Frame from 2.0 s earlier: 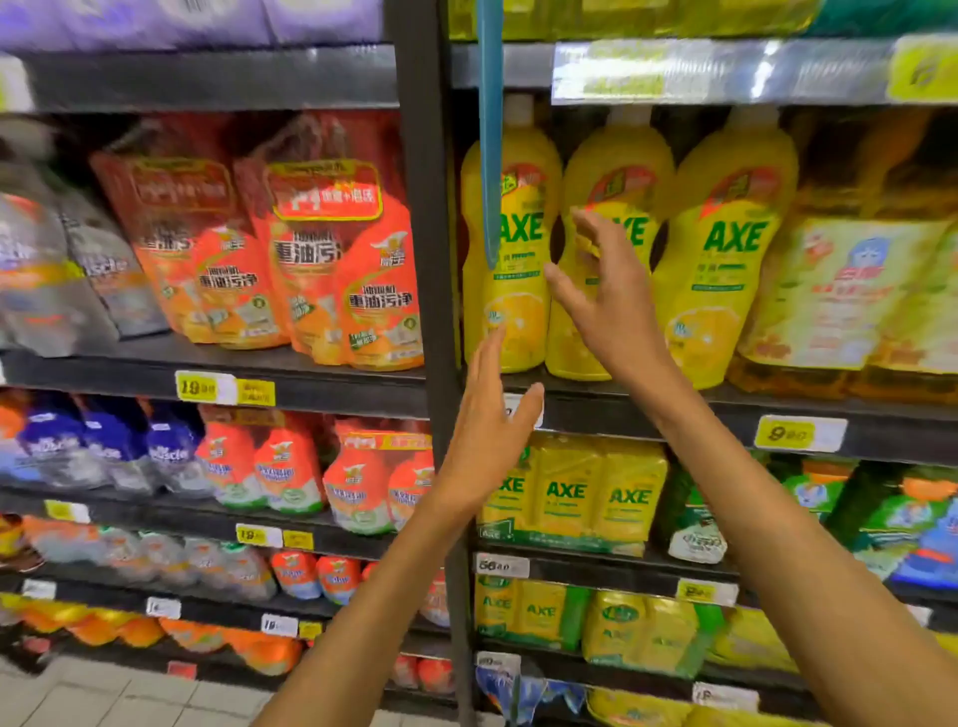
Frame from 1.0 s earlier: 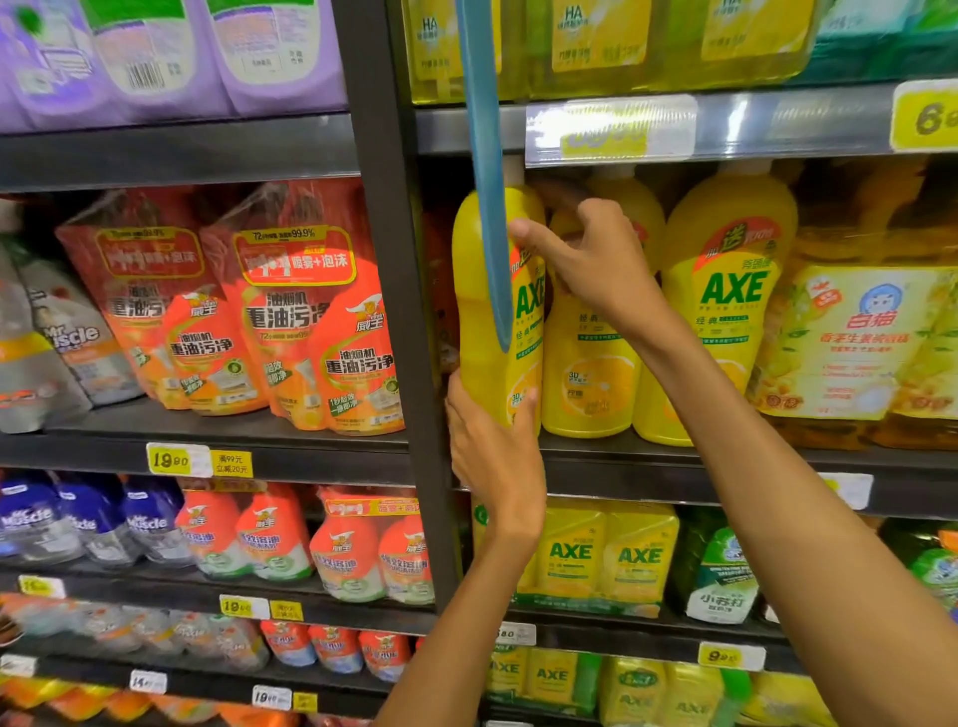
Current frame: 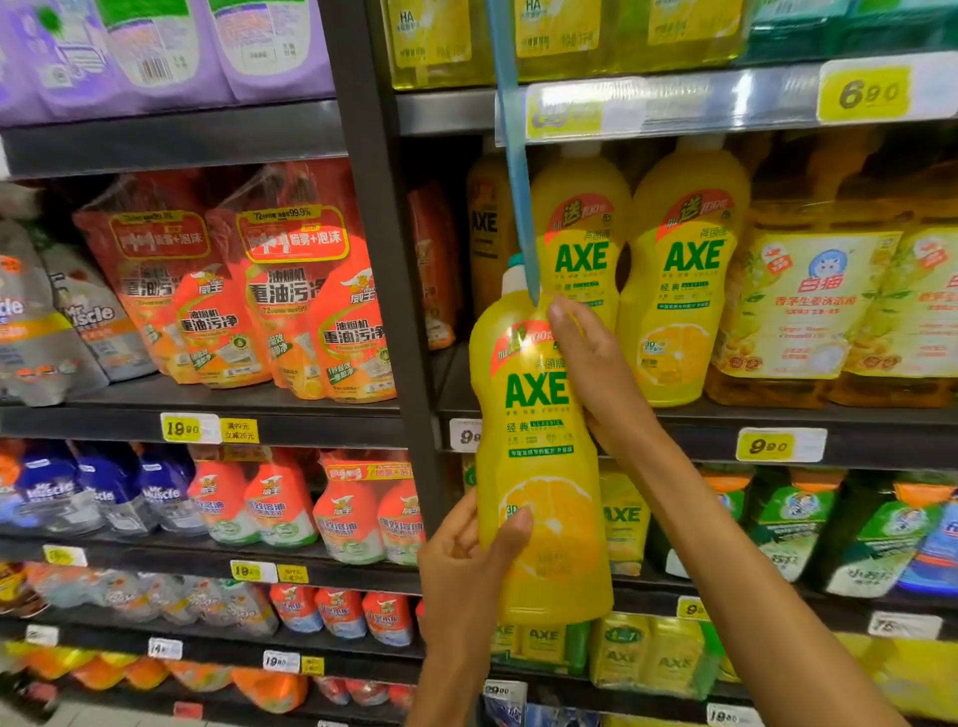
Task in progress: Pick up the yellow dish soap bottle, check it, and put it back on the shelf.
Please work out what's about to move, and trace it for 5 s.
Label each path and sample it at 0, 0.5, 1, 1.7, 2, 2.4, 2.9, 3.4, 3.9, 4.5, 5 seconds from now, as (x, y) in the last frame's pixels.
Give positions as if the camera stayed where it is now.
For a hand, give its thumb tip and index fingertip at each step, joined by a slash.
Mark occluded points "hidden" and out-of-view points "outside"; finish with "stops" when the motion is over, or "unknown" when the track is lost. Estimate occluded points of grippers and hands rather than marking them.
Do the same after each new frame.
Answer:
yellow AXE dish soap bottle: (539, 450) (573, 525) (601, 514) (671, 487) (666, 491) (632, 480) (649, 451) (654, 450) (651, 450) (645, 452) (672, 472)
left hand: (535, 523)/(505, 478) (576, 596)/(532, 532) (559, 543)/(559, 511) (616, 527)/(626, 552) (596, 508)/(638, 500) (559, 493)/(616, 500) (596, 486)/(615, 471) (652, 525)/(614, 480) (610, 473)/(638, 467) (631, 492)/(632, 465) (686, 531)/(647, 486)
right hand: (542, 309)/(530, 301) (589, 385)/(580, 372) (618, 372)/(599, 355) (674, 354)/(633, 337) (675, 380)/(628, 360) (648, 341)/(625, 319) (643, 336)/(646, 313) (679, 315)/(641, 312) (654, 317)/(627, 312) (630, 329)/(632, 309) (668, 325)/(636, 316)

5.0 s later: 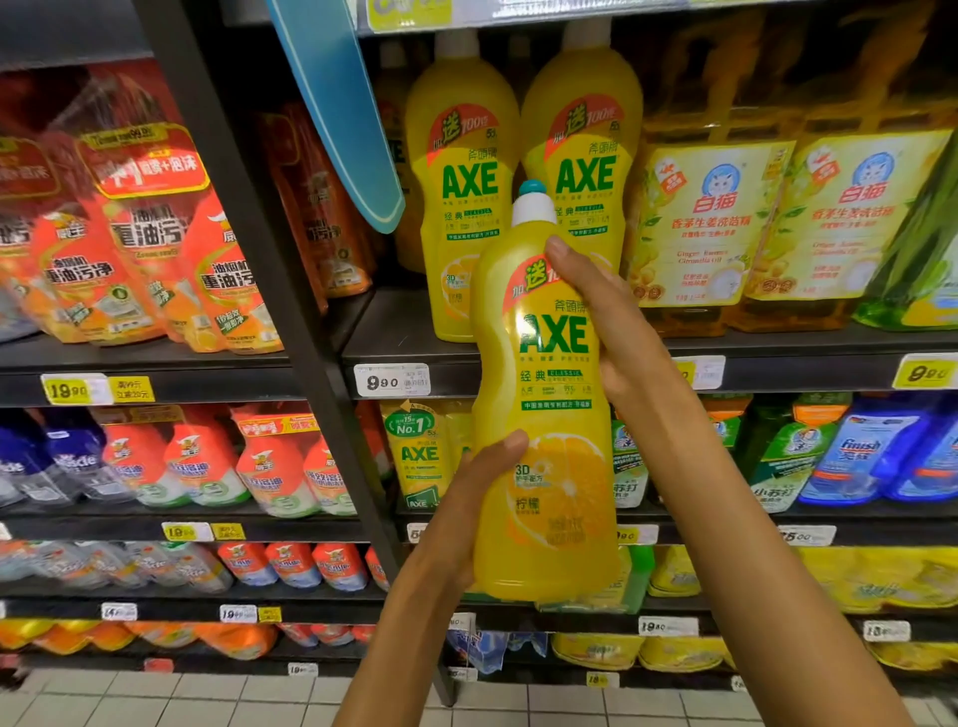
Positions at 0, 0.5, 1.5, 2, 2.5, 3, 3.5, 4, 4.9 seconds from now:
yellow AXE dish soap bottle: (542, 402) (572, 391) (581, 416) (552, 371) (550, 392) (558, 393) (562, 368) (562, 380) (571, 374)
left hand: (536, 457)/(538, 420) (505, 397)/(563, 392) (566, 456)/(575, 436) (517, 447)/(508, 413) (514, 466)/(524, 478) (520, 447)/(522, 457) (582, 475)/(535, 389) (564, 505)/(560, 443) (483, 409)/(528, 432)
right hand: (544, 249)/(522, 243) (589, 228)/(572, 237) (597, 267)/(583, 236) (570, 362)/(555, 290) (588, 359)/(552, 276) (609, 274)/(574, 265) (567, 260)/(559, 243) (599, 247)/(552, 244) (611, 229)/(561, 229)

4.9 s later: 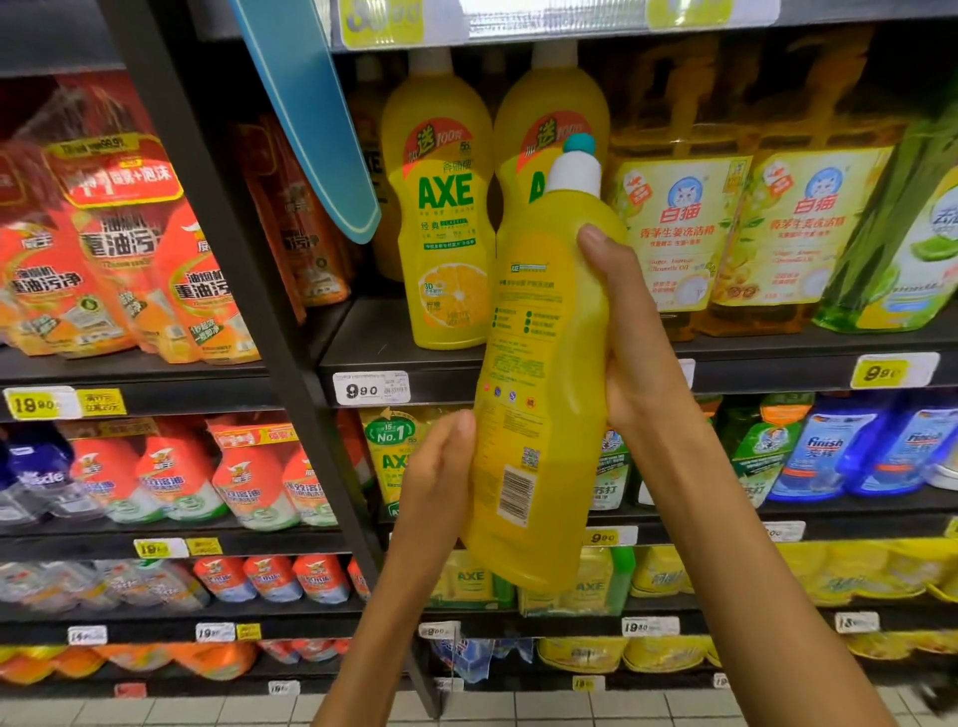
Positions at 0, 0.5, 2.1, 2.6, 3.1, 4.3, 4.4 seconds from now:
yellow AXE dish soap bottle: (545, 378) (538, 396) (518, 363) (513, 383) (508, 404) (353, 260) (345, 258)
left hand: (460, 414)/(506, 436) (520, 421)/(566, 413) (491, 421)/(505, 399) unknown
right hand: (579, 239)/(533, 238) (569, 249)/(536, 254) (526, 268)/(533, 228) unknown

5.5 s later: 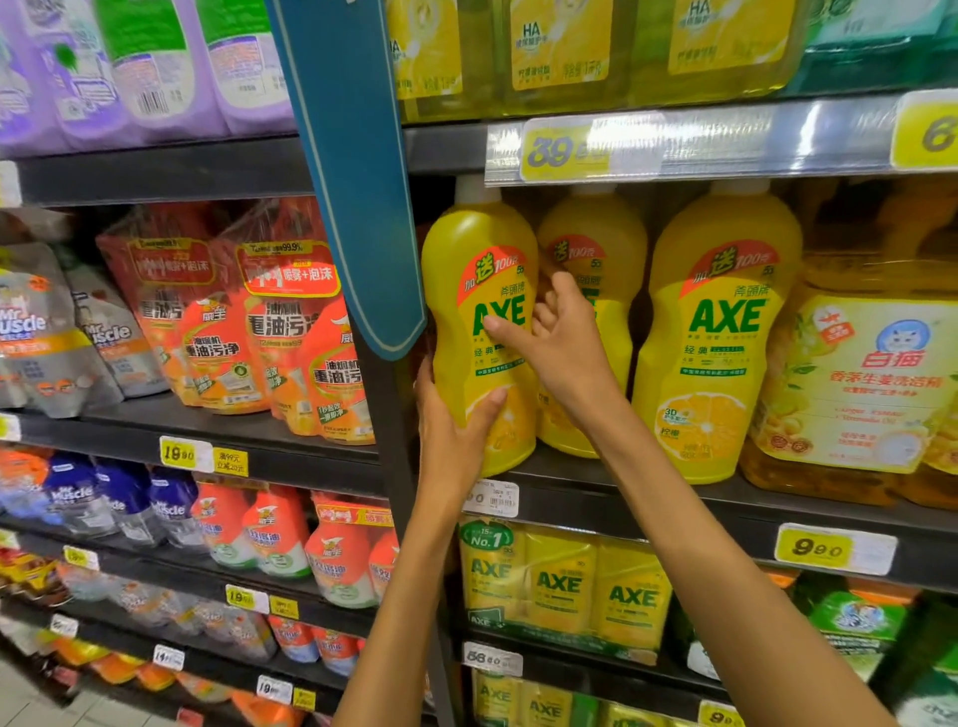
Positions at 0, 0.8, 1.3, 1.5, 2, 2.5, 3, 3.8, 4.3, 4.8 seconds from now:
yellow AXE dish soap bottle: (590, 322) (590, 322) (575, 331) (577, 338) (593, 463) (646, 527) (683, 560) (679, 544) (665, 528) (688, 578)
left hand: (504, 385)/(439, 349) (571, 408)/(513, 344) (605, 400)/(540, 338) (579, 396)/(533, 345) (616, 524)/(583, 470) (583, 548)/(624, 552) (588, 560)/(660, 566) (645, 682)/(632, 559) (567, 550)/(634, 524) (579, 610)/(644, 556)
right hand: (486, 328)/(523, 308) (580, 251)/(599, 257) (538, 254)/(595, 253) (547, 246)/(602, 247) (604, 312)/(614, 288) (686, 359)/(650, 345) (786, 382)/(623, 347) (776, 408)/(666, 343) (746, 352)/(668, 341) (729, 556)/(695, 574)

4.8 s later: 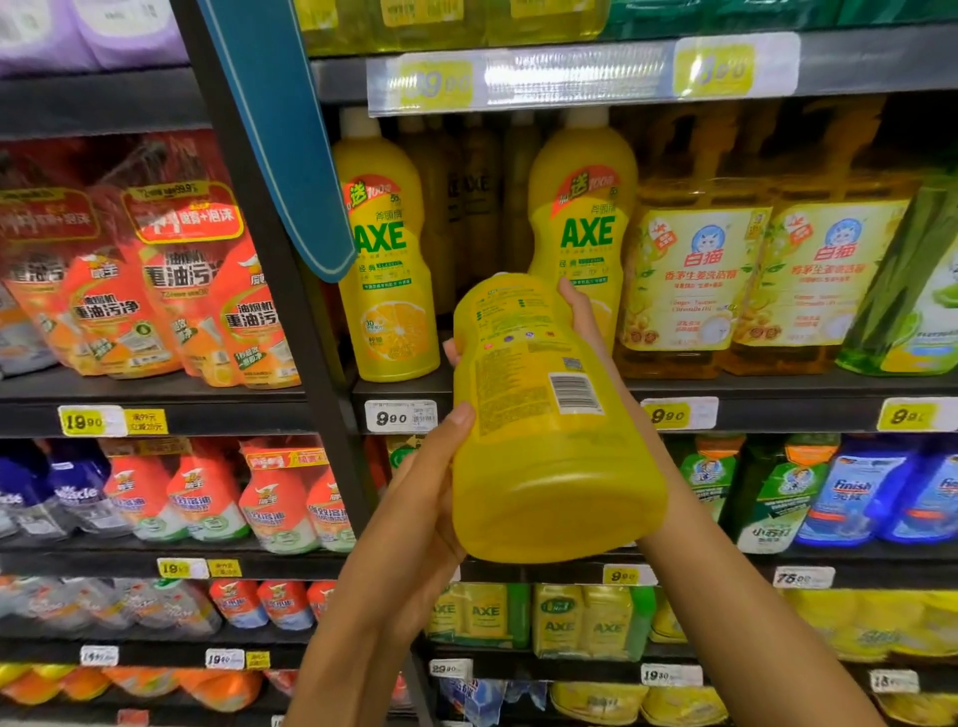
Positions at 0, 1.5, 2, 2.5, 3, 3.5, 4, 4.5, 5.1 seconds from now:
yellow AXE dish soap bottle: (542, 397) (558, 388) (553, 395) (521, 421) (515, 404) (539, 377) (561, 365) (532, 354) (541, 332)
left hand: (461, 418)/(514, 390) (532, 492)/(501, 420) (565, 525)/(534, 458) (474, 427)/(520, 425) (498, 417)/(530, 430) (498, 406)/(512, 433) (499, 389)/(538, 387) (548, 476)/(518, 411) (493, 393)/(520, 391)
right hand: (589, 408)/(555, 408) (570, 423)/(558, 311) (567, 321)/(540, 286) (501, 311)/(488, 320) (509, 291)/(499, 292) (545, 306)/(544, 275) (588, 293)/(524, 260) (573, 254)/(575, 237) (554, 252)/(580, 216)

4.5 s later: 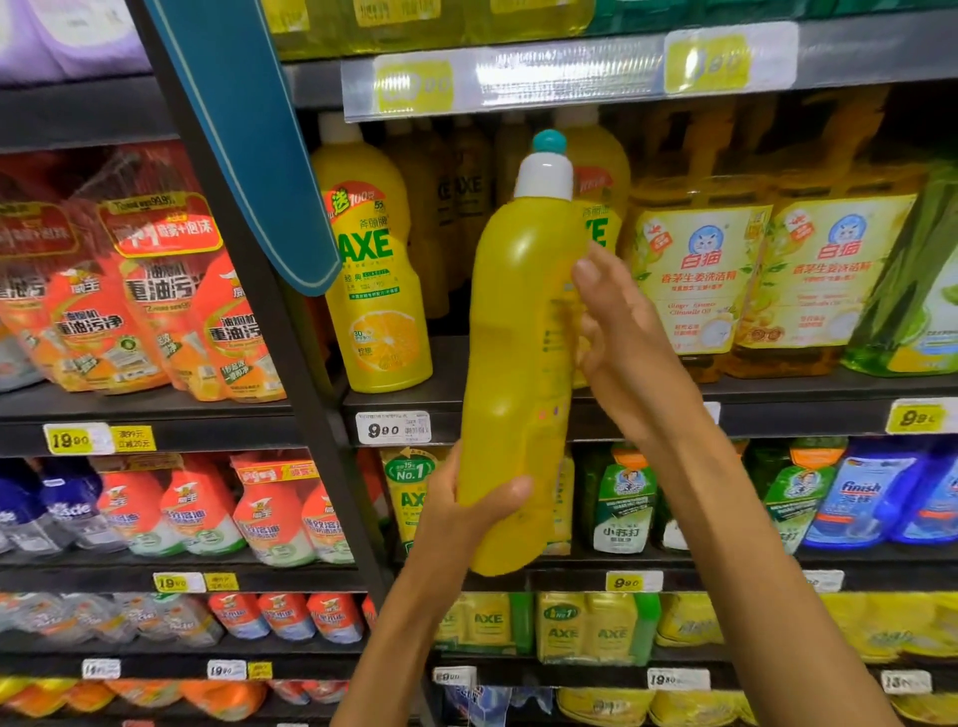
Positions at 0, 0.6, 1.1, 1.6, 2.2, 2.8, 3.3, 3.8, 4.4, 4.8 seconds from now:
yellow AXE dish soap bottle: (522, 367) (531, 344) (538, 369) (535, 385) (518, 431) (517, 414) (510, 392) (478, 332) (458, 274) (458, 270)
left hand: (540, 498)/(511, 425) (481, 410)/(511, 404) (501, 421)/(514, 408) (552, 484)/(499, 409) (561, 596)/(541, 487) (460, 436)/(506, 436) (496, 440)/(520, 423) (470, 363)/(474, 356) (460, 319)/(449, 300) (469, 322)/(429, 289)
right hand: (561, 263)/(566, 242) (542, 260)/(570, 221) (527, 298)/(512, 257) (494, 455)/(525, 277) (510, 355)/(488, 298) (504, 300)/(488, 304) (497, 272)/(485, 266) (472, 252)/(485, 236) (457, 215)/(474, 214) (454, 292)/(511, 217)

